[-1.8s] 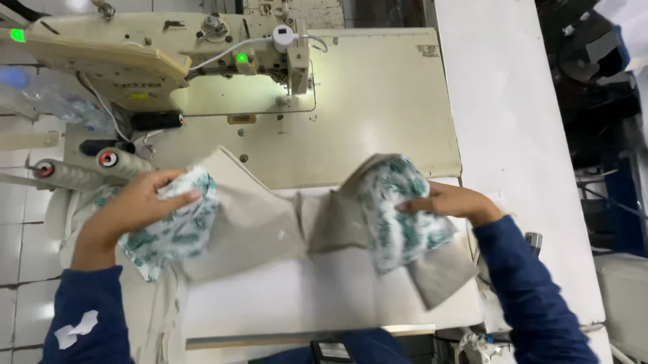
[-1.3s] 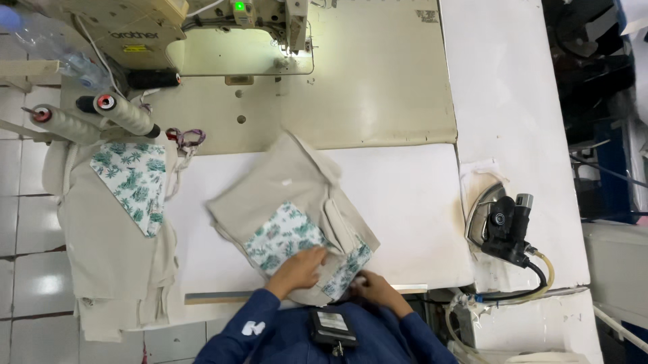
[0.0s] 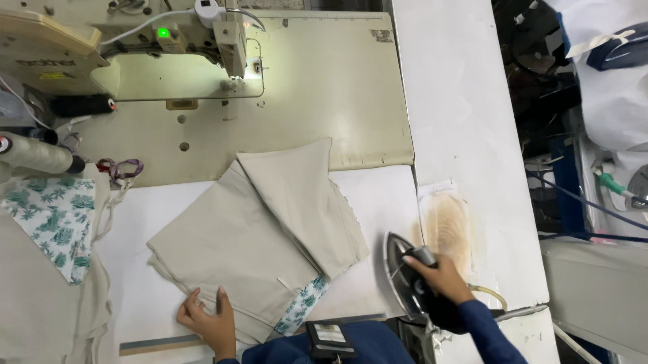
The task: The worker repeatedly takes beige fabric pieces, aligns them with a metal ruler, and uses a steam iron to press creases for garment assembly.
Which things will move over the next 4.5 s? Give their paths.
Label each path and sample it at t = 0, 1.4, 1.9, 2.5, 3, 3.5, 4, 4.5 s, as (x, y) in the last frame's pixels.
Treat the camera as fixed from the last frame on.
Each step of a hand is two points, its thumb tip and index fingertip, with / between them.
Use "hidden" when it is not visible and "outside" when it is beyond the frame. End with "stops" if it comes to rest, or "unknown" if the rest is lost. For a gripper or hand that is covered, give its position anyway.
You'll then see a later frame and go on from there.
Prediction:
steam iron with black handle: (417, 281) (456, 243) stops
beige shorts piece with leaf-print pockets: (261, 235) (259, 232) (290, 210) outside outside hidden hidden hidden
beige shorts piece with leaf-print pockets: (49, 263) (49, 263) (49, 263) (49, 263) (49, 263) (49, 263) (10, 295) (266, 278)
left hand: (221, 290)/(197, 289) (239, 273)/(198, 256) (272, 279)/(274, 263) (271, 269)/(268, 245) (201, 276)/(194, 259) outside outside/(85, 329) (166, 310)/(167, 309)
right hand: (408, 260)/(410, 264) (447, 231)/(485, 223) (320, 245)/(321, 239) outside outside (179, 306)/(172, 305) (98, 280)/(106, 281) (410, 288)/(400, 278)

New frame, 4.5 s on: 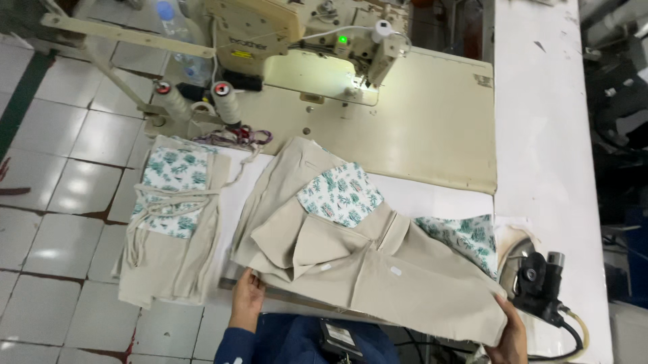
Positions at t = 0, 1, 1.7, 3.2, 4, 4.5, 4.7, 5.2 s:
steam iron with black handle: (532, 281) (532, 281) (532, 281) (521, 279) (462, 320) (428, 311) (429, 310) (396, 298)
long metal ruler strip: (314, 302) (314, 302) (378, 286) (329, 266) (335, 268) (350, 273) stops
beige shorts piece with leaf-print pockets: (364, 253) (352, 214) (343, 203) stops
left hand: (253, 265)/(252, 265) (215, 265)/(208, 268) (371, 284)/(366, 283) (433, 297)/(436, 299) (398, 290)/(393, 287) (353, 283)/(359, 277) (353, 279)/(354, 279) (359, 268)/(356, 269)
right hand: (497, 297)/(483, 289) (460, 277)/(476, 279) (451, 303)/(445, 296) (545, 253)/(526, 263) (444, 330)/(460, 333) (411, 314)/(431, 326) (410, 310)/(422, 315) (373, 305)/(383, 301)

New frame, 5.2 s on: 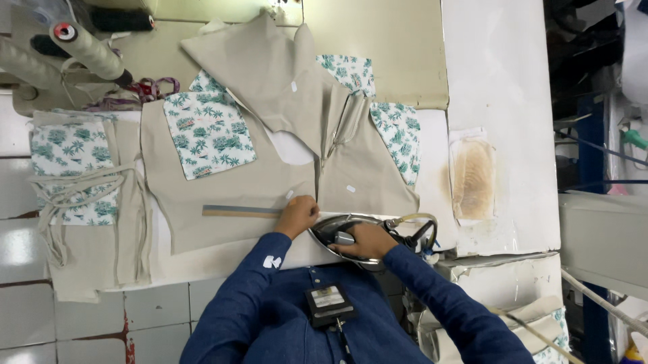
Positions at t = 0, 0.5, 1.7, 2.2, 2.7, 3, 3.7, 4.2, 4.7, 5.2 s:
steam iron with black handle: (350, 238) (339, 236) (314, 238) (290, 238) (267, 243) (257, 244) (226, 249) (195, 250) (240, 245) (455, 245)
long metal ruler strip: (322, 215) (321, 216) (255, 228) (250, 228) (250, 227) (249, 228) (249, 228) (247, 230) (245, 226) (258, 224)
left hand: (318, 212)/(315, 215) (295, 227)/(290, 226) (265, 231)/(262, 233) (251, 231)/(246, 235) (222, 240)/(214, 240) (210, 239)/(202, 242) (184, 244)/(173, 250) (94, 275)/(102, 268) (152, 235)/(153, 229) (283, 220)/(281, 221)
right hand: (331, 248)/(343, 241) (320, 248)/(340, 245) (300, 256)/(321, 249) (270, 257)/(291, 249) (244, 264)/(268, 254) (226, 261)/(253, 252) (190, 278)/(224, 263) (157, 275)/(189, 263) (199, 269)/(233, 254) (461, 216)/(460, 239)

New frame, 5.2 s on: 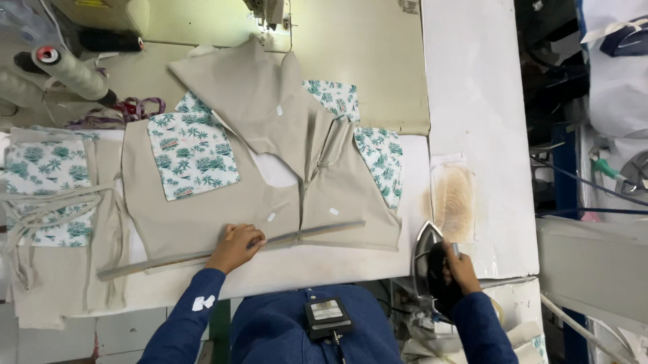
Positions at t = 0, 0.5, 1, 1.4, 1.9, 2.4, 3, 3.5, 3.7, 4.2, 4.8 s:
steam iron with black handle: (437, 269) (452, 216) stops
long metal ruler strip: (235, 250) (352, 260) stops
beige shorts piece with leaf-print pockets: (273, 170) (273, 170) (263, 166) (278, 186) (279, 186) (297, 197) (383, 177) (298, 238) (272, 191) (272, 160) (274, 162)
left hand: (264, 242)/(263, 244) (298, 260)/(297, 254) (183, 133)/(173, 134) (180, 196)/(184, 197) (168, 204)/(177, 200) (293, 232)/(302, 237) (298, 126)/(295, 116) (123, 207)/(123, 218) (183, 133)/(118, 122) (173, 209)/(154, 212) (141, 190)/(140, 198)
right hand: (443, 241)/(441, 264) (468, 186)/(482, 198) (248, 138)/(228, 113) (306, 110)/(307, 84) (272, 107)/(263, 90) (312, 233)/(301, 228) (454, 226)/(457, 233) (433, 207)/(429, 195) (404, 134)/(408, 108) (373, 194)/(387, 185) (398, 169)/(401, 171)

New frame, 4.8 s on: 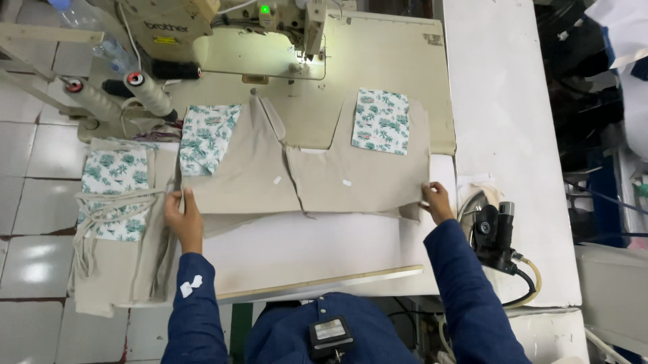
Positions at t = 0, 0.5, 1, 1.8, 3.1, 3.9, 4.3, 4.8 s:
steam iron with black handle: (488, 231) (488, 231) (488, 231) (488, 231) (488, 231) (485, 237) (451, 274) (403, 275)
long metal ruler strip: (309, 285) (309, 285) (282, 263) (290, 262) (327, 244) (337, 240) (336, 242) (340, 248)
beige shorts piece with leaf-print pockets: (304, 172) (305, 209) (306, 203) stops
left hand: (186, 191)/(184, 198) (202, 250)/(190, 245) (276, 263)/(266, 257) (284, 252)/(271, 253) (400, 264)/(403, 260) (407, 258)/(409, 259) (397, 262)/(396, 257) (348, 258)/(341, 256)
right hand: (424, 184)/(427, 186) (407, 252)/(413, 245) (327, 263)/(326, 257) (328, 273)/(322, 266) (417, 266)/(422, 254) (495, 209)/(488, 223) (439, 283)/(447, 279) (387, 285)/(399, 281)

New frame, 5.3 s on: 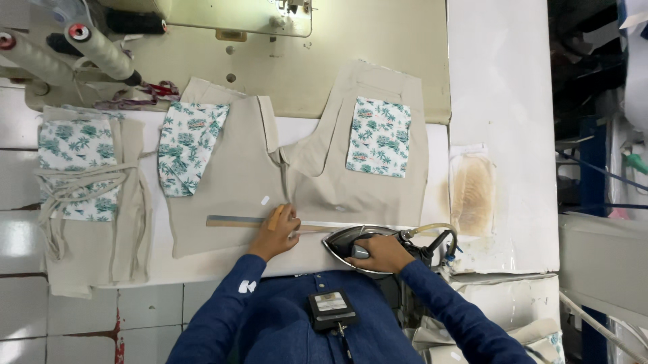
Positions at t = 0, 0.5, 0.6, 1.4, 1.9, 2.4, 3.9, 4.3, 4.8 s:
steam iron with black handle: (362, 249) (347, 246) (342, 246) (325, 241) (297, 244) (263, 247) (177, 256) (307, 246) (461, 238)
long metal ruler strip: (326, 226) (321, 225) (321, 224) (253, 230) (253, 231) (249, 230) (247, 231) (254, 229) (278, 226)
left hand: (299, 236)/(293, 232) (292, 226)/(287, 228) (293, 226)/(288, 226) (205, 245)/(202, 230) (259, 236)/(251, 238) (222, 244)/(214, 243) (78, 314)/(69, 311) (227, 219)/(229, 211) (298, 231)/(299, 230)
right hand: (349, 261)/(360, 252) (332, 260)/(346, 251) (325, 258)/(340, 251) (304, 249)/(320, 244) (277, 260)/(293, 252) (236, 265)/(257, 254) (138, 282)/(162, 261) (283, 250)/(302, 246) (471, 213)/(468, 232)

